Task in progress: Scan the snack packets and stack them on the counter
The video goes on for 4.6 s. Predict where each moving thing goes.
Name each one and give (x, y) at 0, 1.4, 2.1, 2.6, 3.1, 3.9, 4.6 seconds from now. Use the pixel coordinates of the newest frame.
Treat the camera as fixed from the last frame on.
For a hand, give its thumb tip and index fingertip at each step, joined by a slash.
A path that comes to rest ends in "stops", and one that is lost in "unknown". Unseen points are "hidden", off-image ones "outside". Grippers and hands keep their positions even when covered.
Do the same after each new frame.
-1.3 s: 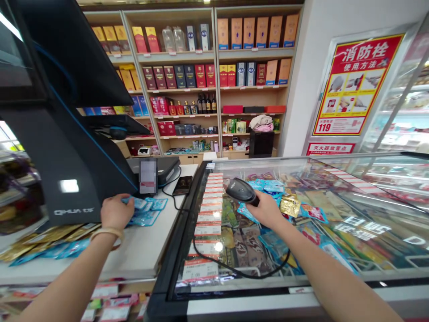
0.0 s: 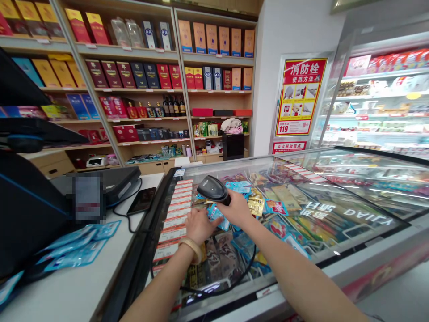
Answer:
black barcode scanner: (213, 190) (203, 207) (205, 206) (207, 205) (210, 198) (220, 182) (207, 197)
blue snack packet: (217, 216) (165, 205) (164, 205) (75, 224) (76, 236) (68, 238) (68, 238)
gold snack packet: hidden hidden hidden hidden hidden (220, 209) (176, 200)
left hand: (219, 218)/(207, 217) (167, 206)/(161, 207) (167, 207)/(162, 207) (81, 221)/(64, 220) (66, 227)/(52, 229) (210, 199)/(206, 206) (170, 204)/(165, 210)
right hand: (218, 204)/(216, 199) (211, 220)/(206, 209) (212, 220)/(208, 210) (215, 218)/(210, 212) (215, 211)/(212, 205) (222, 196)/(220, 193) (213, 212)/(208, 204)

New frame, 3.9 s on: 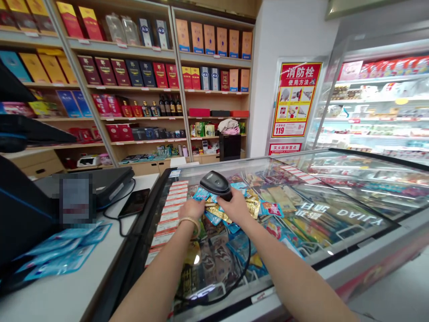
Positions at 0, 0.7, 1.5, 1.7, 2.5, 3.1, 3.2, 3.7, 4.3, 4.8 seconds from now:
black barcode scanner: (216, 184) (202, 200) (198, 210) (199, 210) (203, 205) (206, 197) (209, 193) (211, 190) (208, 194) (202, 204)
gold snack packet: (216, 211) (171, 203) (168, 201) (169, 202) (37, 249) stops
gold snack packet: hidden hidden hidden hidden hidden hidden hidden (216, 212) (182, 208) (166, 209)
left hand: (205, 201)/(202, 209) (165, 206)/(159, 213) (161, 207)/(155, 213) (161, 208)/(155, 213) (14, 251)/(1, 255) (43, 243)/(20, 231) (130, 217)/(126, 207) (209, 207)/(206, 215) (169, 204)/(173, 204) (164, 204)/(163, 200)
right hand: (217, 198)/(216, 195) (208, 215)/(204, 207) (206, 224)/(204, 216) (206, 225)/(203, 217) (208, 219)/(204, 212) (211, 211)/(208, 205) (212, 208)/(210, 203) (214, 204)/(212, 200) (212, 208)/(209, 202) (208, 220)/(204, 212)

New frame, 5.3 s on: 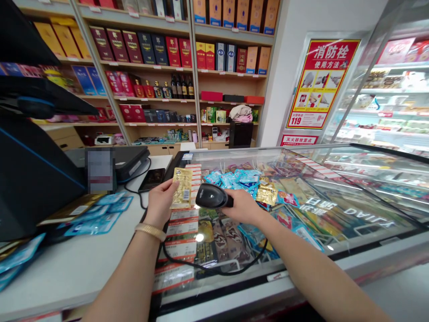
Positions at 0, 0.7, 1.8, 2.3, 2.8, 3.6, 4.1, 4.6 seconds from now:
black barcode scanner: (212, 197) (213, 197) (219, 187) (227, 173) (227, 173) (225, 177) (220, 183) (220, 183)
gold snack packet: (182, 188) (181, 188) (119, 214) (111, 217) stops
blue snack packet: hidden hidden hidden (228, 196) (227, 193) (194, 180) stops
left hand: (180, 182)/(180, 178) (178, 182)/(178, 179) (112, 206)/(113, 203) (204, 188)/(201, 184) (229, 204)/(215, 191) (196, 184)/(190, 182) stops
right hand: (223, 209)/(217, 202) (222, 209)/(218, 202) (225, 201)/(221, 194) (232, 187)/(230, 182) (232, 186)/(231, 182) (230, 190)/(229, 184) (227, 195)/(225, 188) (226, 196)/(226, 190)

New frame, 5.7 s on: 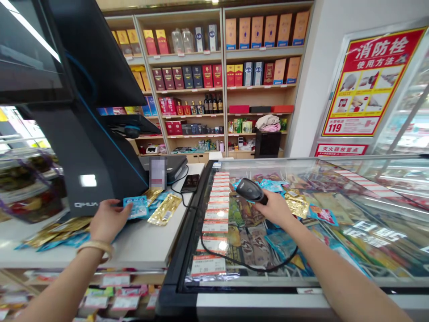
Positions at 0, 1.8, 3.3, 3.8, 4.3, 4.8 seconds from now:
black barcode scanner: (250, 191) (262, 174) (246, 190) (249, 190) (251, 188) (253, 182)
blue snack packet: hidden (247, 191) (219, 182) (181, 180) (147, 198) (148, 195)
left hand: (135, 204)/(118, 206) (243, 193)/(243, 197) (220, 188)/(212, 190) (177, 186)/(170, 185) (143, 191)/(137, 200) (215, 193)/(212, 192)
right hand: (256, 203)/(255, 198) (264, 187)/(263, 186) (251, 204)/(250, 198) (254, 203)/(251, 198) (255, 201)/(252, 196) (257, 195)/(255, 190)

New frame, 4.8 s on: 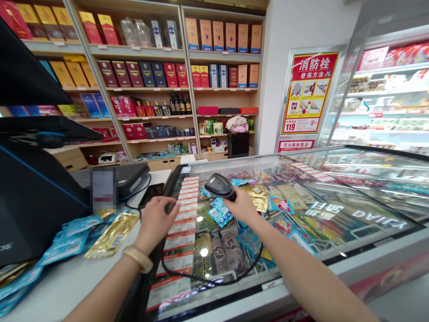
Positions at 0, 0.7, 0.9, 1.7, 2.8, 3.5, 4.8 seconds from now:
black barcode scanner: (220, 186) (219, 186) (218, 187) (210, 203) (213, 202) (214, 199) (218, 191)
blue snack packet: (220, 215) (212, 209) (195, 211) hidden (152, 206) hidden hidden
blue snack packet: hidden hidden (219, 220) (219, 220) (219, 220) (219, 220) (209, 210)
left hand: (179, 205)/(175, 204) (215, 222)/(204, 208) (199, 216)/(189, 203) unknown
right hand: (224, 200)/(222, 194) (224, 200)/(222, 194) (223, 201)/(222, 196) (219, 215)/(216, 208) (222, 214)/(219, 208) (222, 211)/(220, 205) (223, 205)/(221, 198)

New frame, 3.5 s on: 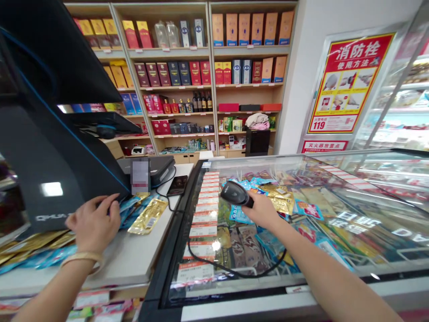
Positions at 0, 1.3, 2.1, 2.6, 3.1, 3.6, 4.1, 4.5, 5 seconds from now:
black barcode scanner: (235, 194) (240, 186) (233, 197) (234, 196) (235, 195) (235, 194) (241, 183) (250, 175) (246, 177)
blue snack packet: (241, 215) (231, 203) (205, 192) (206, 192) (177, 188) hidden hidden hidden hidden
left hand: (117, 202)/(122, 199) (229, 204)/(225, 199) (205, 191)/(201, 187) (204, 190)/(201, 187) (173, 196)/(167, 192) (116, 250)/(125, 228) (161, 213)/(159, 197) (228, 189)/(226, 183) (231, 187)/(222, 183)
right hand: (243, 206)/(241, 200) (245, 200)/(242, 193) (240, 209)/(239, 202) (240, 209)/(238, 200) (242, 208)/(240, 202) (242, 207)/(239, 200) (246, 196)/(244, 191) (252, 187)/(251, 186) (249, 190)/(248, 186)

